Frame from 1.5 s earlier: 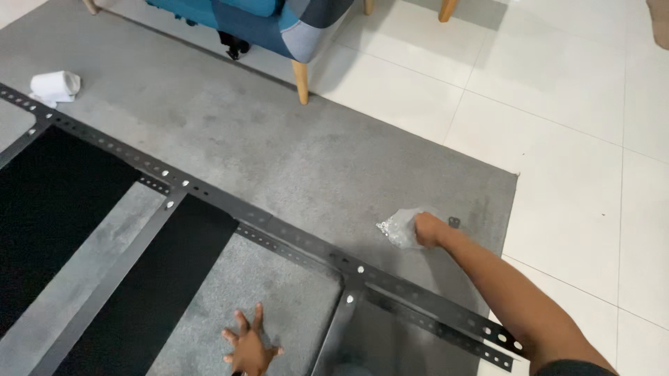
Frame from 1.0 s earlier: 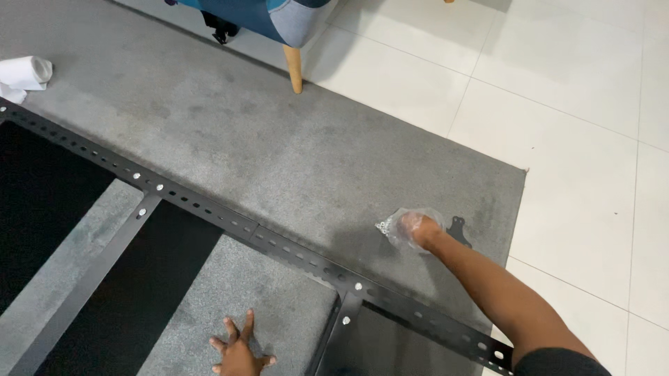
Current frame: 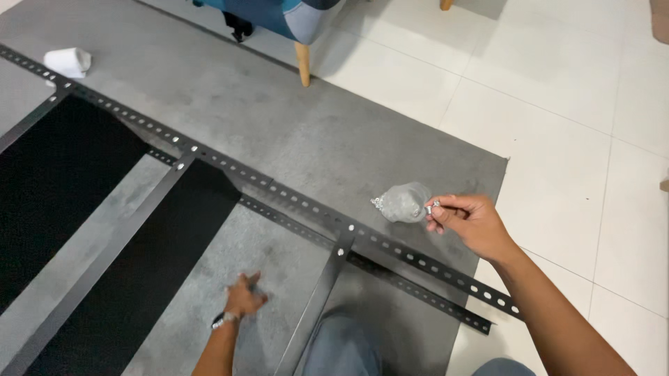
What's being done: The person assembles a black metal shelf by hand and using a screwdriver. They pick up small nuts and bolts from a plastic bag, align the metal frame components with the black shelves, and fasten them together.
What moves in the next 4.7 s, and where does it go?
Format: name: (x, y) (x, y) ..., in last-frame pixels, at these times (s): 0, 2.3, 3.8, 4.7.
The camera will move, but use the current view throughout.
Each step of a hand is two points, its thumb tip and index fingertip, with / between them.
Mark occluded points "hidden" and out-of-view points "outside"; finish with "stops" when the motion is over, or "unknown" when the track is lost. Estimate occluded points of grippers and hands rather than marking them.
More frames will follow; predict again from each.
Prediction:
small silver bolt: (434, 205) hidden (449, 218) hidden
left hand: (271, 301)/(256, 267) (389, 217)/(395, 210) (378, 206)/(376, 208) (426, 191)/(428, 182)
right hand: (432, 212)/(423, 210) (484, 319)/(477, 328) (454, 222)/(445, 218) (448, 218)/(442, 226)

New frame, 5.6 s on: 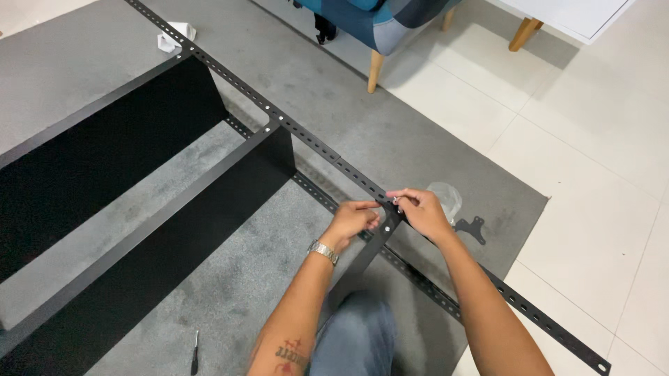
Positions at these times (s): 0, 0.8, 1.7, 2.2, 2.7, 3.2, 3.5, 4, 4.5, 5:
small silver bolt: (395, 200) (384, 194) (380, 198) (384, 192) (392, 190) (391, 192) (391, 194) (385, 201) (380, 201) (379, 200)
left hand: (375, 218)/(378, 208) (384, 205)/(386, 201) (376, 209)/(378, 205) (374, 212)/(375, 210) (367, 196)/(372, 199) (370, 206)/(367, 186) (372, 203)/(371, 181) (375, 201)/(367, 189) (371, 188)/(366, 187) (375, 199)/(369, 184)
right hand: (400, 202)/(390, 196) (384, 196)/(385, 192) (380, 201)/(385, 198) (382, 196)/(382, 192) (396, 192)/(395, 187) (396, 194)/(394, 192) (393, 193)/(393, 192) (386, 199)/(387, 199) (379, 199)/(381, 200) (380, 202)/(385, 198)

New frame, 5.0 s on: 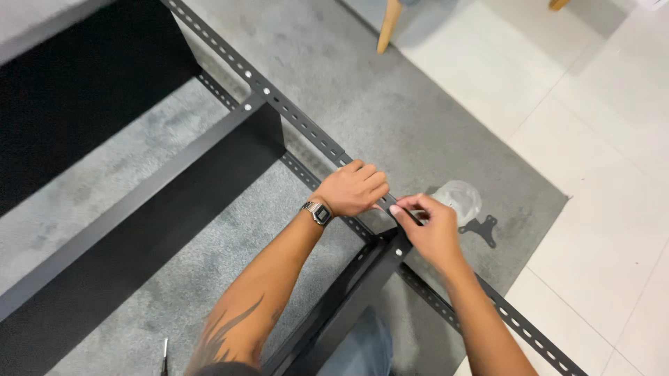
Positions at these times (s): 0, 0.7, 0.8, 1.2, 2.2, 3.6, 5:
left hand: (388, 208)/(381, 186) (358, 211)/(359, 205) (368, 215)/(366, 202) (375, 199)/(376, 195) (382, 207)/(377, 200) (375, 207)/(370, 203) (357, 199)/(372, 208)
right hand: (393, 211)/(399, 207) (392, 217)/(399, 214) (391, 215)/(394, 215) (389, 214)/(393, 216) (393, 231)/(390, 218) (394, 233)/(389, 219) (395, 234)/(392, 223)

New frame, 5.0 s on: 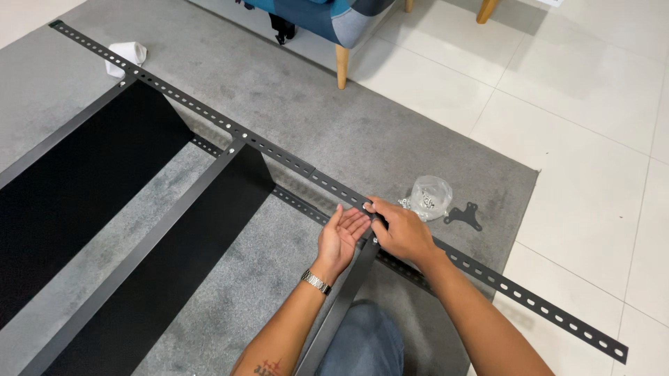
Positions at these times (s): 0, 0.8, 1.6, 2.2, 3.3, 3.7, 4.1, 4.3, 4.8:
left hand: (341, 205)/(356, 210) (335, 208)/(360, 209) (364, 212)/(363, 214) (367, 215)/(369, 206) (341, 208)/(354, 214) (333, 207)/(355, 213) stops
right hand: (374, 221)/(370, 214) (373, 220)/(370, 212) (365, 223)/(370, 213) (366, 215)/(366, 216) (362, 215)/(362, 217) (359, 218)/(362, 214) (360, 227)/(364, 219) stops

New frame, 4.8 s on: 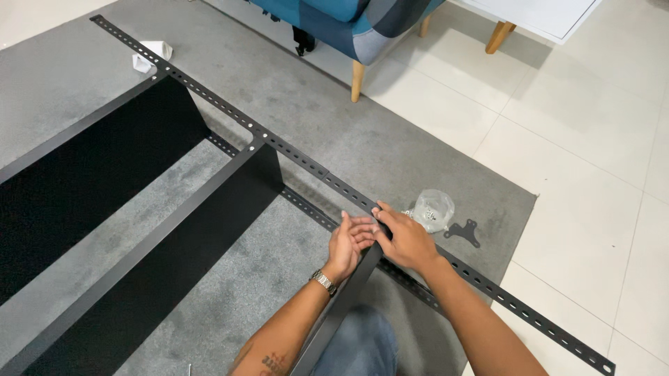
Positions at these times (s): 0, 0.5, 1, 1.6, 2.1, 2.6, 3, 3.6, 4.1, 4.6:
small silver bolt: (374, 211) (375, 211) (376, 211) (375, 210) hidden hidden hidden hidden (365, 206) (360, 208)
left hand: (343, 211)/(373, 221) (373, 219)/(375, 217) (374, 219)/(376, 216) (372, 218)/(374, 217) (374, 221)/(372, 217) (368, 219)/(371, 217) (374, 219)/(377, 217) (371, 216)/(374, 220) (366, 201)/(364, 206) (360, 208)/(359, 215)
right hand: (377, 230)/(375, 219) (377, 229)/(377, 220) (378, 225)/(380, 219) (379, 215)/(385, 197) (378, 212)/(381, 210) (378, 211)/(380, 209) (381, 211)/(381, 211) (378, 210)/(378, 209) (384, 206)/(379, 197) (378, 218)/(376, 210)

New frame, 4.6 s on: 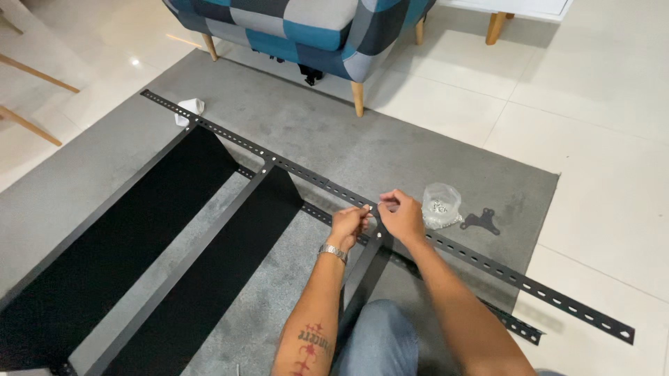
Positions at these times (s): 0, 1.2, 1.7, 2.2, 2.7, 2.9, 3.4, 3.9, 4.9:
small silver bolt: (369, 208) hidden (315, 216) (313, 207) (323, 201) (324, 202) (330, 200) (335, 197) hidden
left hand: (368, 208)/(369, 214) (368, 217)/(368, 213) (362, 216)/(364, 219) (368, 213)/(368, 214) (372, 215)/(372, 216) (367, 213)/(368, 213) (366, 216)/(367, 216) (366, 214)/(368, 215) outside
right hand: (378, 211)/(376, 204) (361, 217)/(366, 209) (363, 220)/(363, 216) (357, 216)/(357, 209) (358, 217)/(358, 213) (359, 217)/(359, 213) (360, 216)/(363, 214) (362, 216)/(366, 215) unknown

